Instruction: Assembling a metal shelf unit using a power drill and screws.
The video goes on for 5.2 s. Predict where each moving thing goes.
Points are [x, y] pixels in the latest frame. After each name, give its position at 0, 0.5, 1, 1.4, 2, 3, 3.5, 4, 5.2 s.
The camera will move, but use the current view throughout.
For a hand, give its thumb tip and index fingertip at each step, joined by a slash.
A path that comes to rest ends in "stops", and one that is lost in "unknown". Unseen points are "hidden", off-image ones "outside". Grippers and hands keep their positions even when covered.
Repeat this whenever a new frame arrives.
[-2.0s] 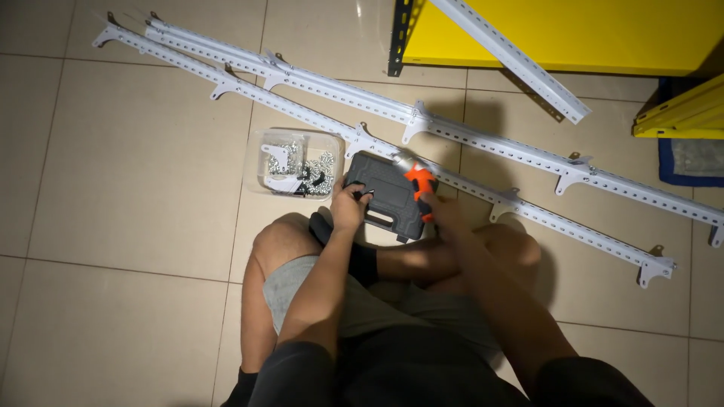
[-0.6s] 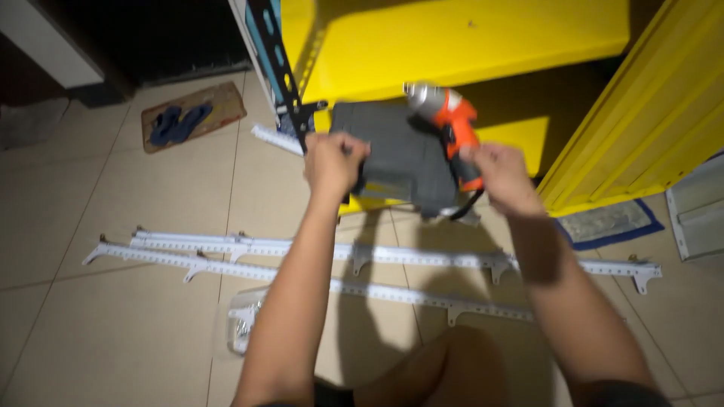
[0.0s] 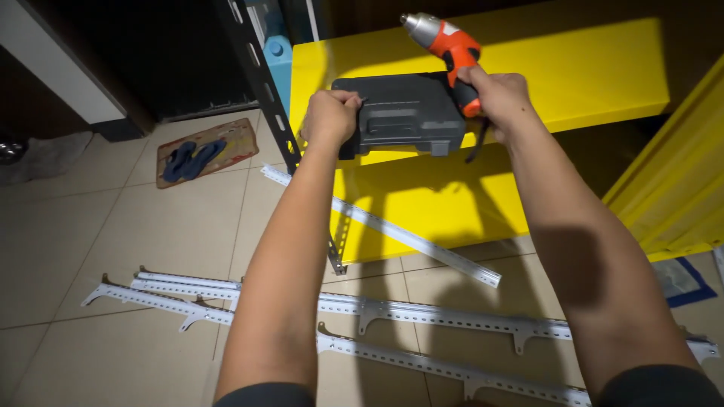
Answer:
orange cordless screwdriver: [455, 52] [381, 257] [369, 336] [361, 339] [324, 339] [408, 289] [387, 322] [390, 342] [383, 338]
dark gray tool case: [397, 113] [379, 123] hidden hidden hidden hidden hidden hidden hidden
white slotted rail with brackets: [334, 345] [334, 345] [334, 345] [334, 345] [334, 345] [334, 345] [325, 335] [321, 344] [307, 345]
small screwdriver bit: hidden hidden [433, 323] [403, 342] [347, 346] [363, 269] [335, 305] [331, 325] hidden
left hand: [358, 98]/[356, 96] [385, 278]/[372, 253] [385, 353]/[363, 318] [368, 362]/[351, 322] [336, 362]/[323, 320] [329, 323]/[341, 322] [334, 310]/[345, 327] [332, 335]/[340, 338] [335, 349]/[345, 336]
right hand: [463, 70]/[467, 89] [402, 295]/[408, 283] [437, 330]/[436, 313] [413, 347]/[416, 337] [350, 360]/[350, 343] [405, 327]/[397, 307] [386, 343]/[384, 326] [386, 376]/[379, 344] [390, 371]/[386, 343]

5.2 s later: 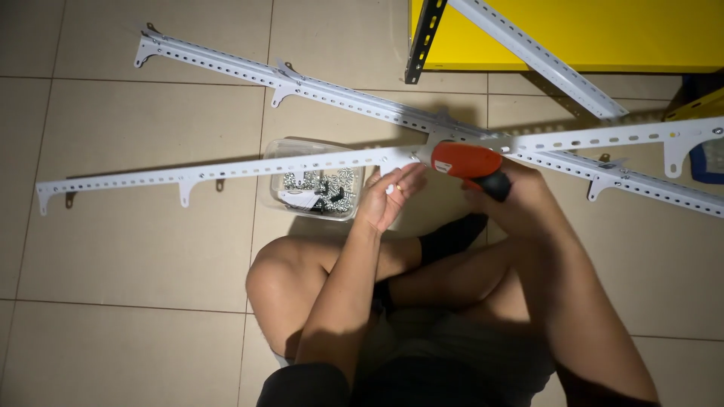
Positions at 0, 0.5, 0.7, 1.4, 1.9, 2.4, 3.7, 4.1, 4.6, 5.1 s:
orange cordless screwdriver: [466, 163] [470, 157] [466, 155] [454, 152] [453, 151] [421, 143] [422, 135] [439, 130] [435, 144] [430, 141]
white slotted rail with brackets: [390, 156] [398, 161] [395, 159] [389, 162] [389, 163] [384, 167] [379, 165] stops
left hand: [395, 171]/[404, 161] [404, 175]/[402, 165] [400, 174]/[396, 169] [391, 177]/[398, 169] [391, 177]/[399, 169] [386, 180]/[392, 172] [382, 179]/[392, 168] [375, 178]/[388, 166] [374, 178]/[386, 165] [380, 177]/[392, 161]
right hand: [468, 195]/[468, 169] [481, 184]/[480, 172] [478, 185]/[475, 168] [469, 181]/[461, 161] [466, 179]/[458, 160] [439, 174]/[444, 153] [437, 157]/[448, 153] [450, 161]/[455, 152] [451, 175]/[464, 161] [449, 171]/[447, 164]

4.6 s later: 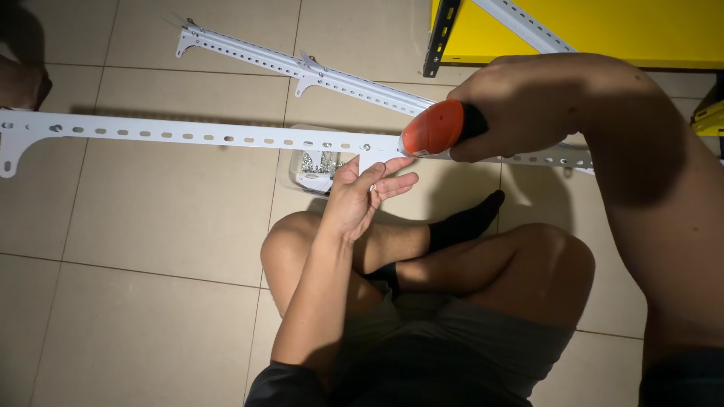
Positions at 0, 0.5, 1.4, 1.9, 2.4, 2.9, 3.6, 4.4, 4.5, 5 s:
orange cordless screwdriver: [439, 128] [434, 125] [461, 107] [520, 107] [533, 115] [497, 135] [483, 147] [455, 137] [453, 138] [410, 200]
white slotted rail with brackets: [378, 146] [382, 148] [377, 143] [369, 142] [370, 143] [396, 156] [395, 175] [466, 165] stops
small screwdriver bit: hidden hidden [402, 141] [417, 145] [423, 147] [412, 145] [412, 149] hidden hidden hidden
left hand: [379, 164]/[393, 151] [386, 163]/[400, 147] [376, 162]/[389, 149] [368, 163]/[383, 150] [371, 166]/[385, 153] [400, 171]/[406, 161] [403, 174]/[414, 180] [404, 119]/[413, 107] [398, 119]/[410, 109] [371, 156]/[388, 152]
right hand: [454, 160]/[468, 146] [453, 155]/[451, 149] [481, 137]/[483, 134] [536, 147]/[510, 129] [543, 154]/[518, 137] [521, 140]/[476, 140] [511, 144]/[468, 144] [497, 103]/[458, 109] [526, 43]/[496, 58] outside

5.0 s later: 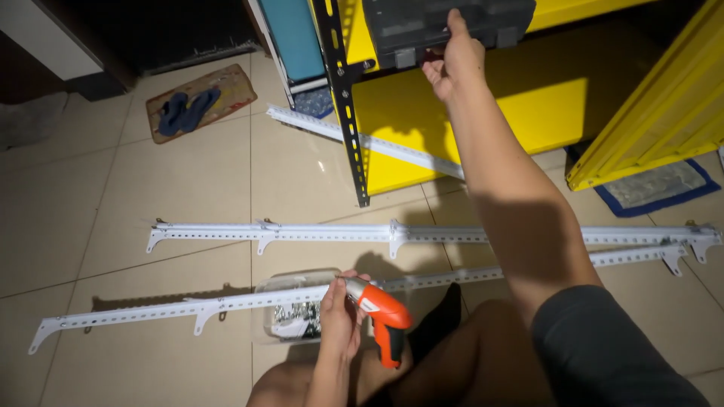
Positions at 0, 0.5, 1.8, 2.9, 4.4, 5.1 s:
orange cordless screwdriver: [382, 310] [355, 316] [388, 331] [357, 313] [363, 298] [406, 253]
dark gray tool case: [445, 23] [447, 189] [426, 288] [421, 285] [405, 270] [419, 272]
left hand: [340, 279]/[354, 272] [323, 275]/[337, 275] [398, 277]/[403, 281] [353, 262]/[356, 265] [333, 262]/[337, 262] [368, 226]/[370, 223]
right hand: [454, 9]/[438, 29] [465, 205]/[459, 210] [420, 316]/[416, 314] [424, 322]/[427, 315] [419, 245]/[422, 242] [410, 271]/[412, 249]

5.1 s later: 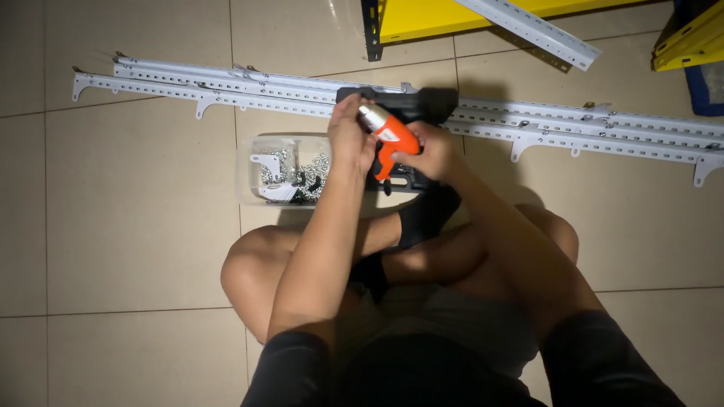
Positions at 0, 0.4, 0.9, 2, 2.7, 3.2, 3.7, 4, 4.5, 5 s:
orange cordless screwdriver: [393, 138] [440, 115] [445, 110] [441, 112] [444, 112] [439, 137] [441, 137] [459, 119] stops
small screwdriver bit: hidden [333, 118] [367, 159] hidden hidden hidden hidden hidden hidden hidden
small screwdriver bit: hidden hidden hidden hidden [386, 154] [385, 156] [383, 154] [383, 172] hidden hidden
left hand: [351, 100]/[354, 97] [332, 111]/[336, 114] [364, 162]/[367, 160] [382, 178]/[386, 177] [382, 156]/[382, 153] [384, 166]/[375, 148] [382, 160]/[374, 150] [386, 173]/[385, 168] [386, 182]/[387, 176] [384, 185]/[385, 184]
right hand: [395, 159]/[400, 134] [440, 128]/[445, 115] [450, 121]/[448, 109] [445, 124]/[441, 109] [449, 124]/[445, 110] [451, 144]/[429, 122] [455, 146]/[428, 117] [478, 126]/[451, 101] [475, 126]/[449, 111] [471, 129]/[446, 111]

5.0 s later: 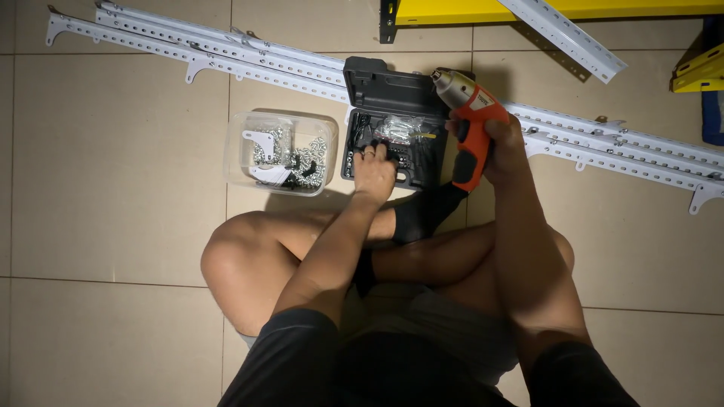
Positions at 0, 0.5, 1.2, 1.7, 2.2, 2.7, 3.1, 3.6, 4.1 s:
small screwdriver bit: hidden hidden hidden [414, 133] [424, 143] [420, 158] [414, 143] hidden hidden
left hand: [390, 171]/[390, 170] [391, 167]/[389, 163] [395, 157]/[397, 156] [414, 140]/[409, 134] [424, 153]/[414, 140] [420, 164]/[409, 152] [414, 148]/[408, 140] [401, 151]/[404, 147] [397, 156]/[400, 155]

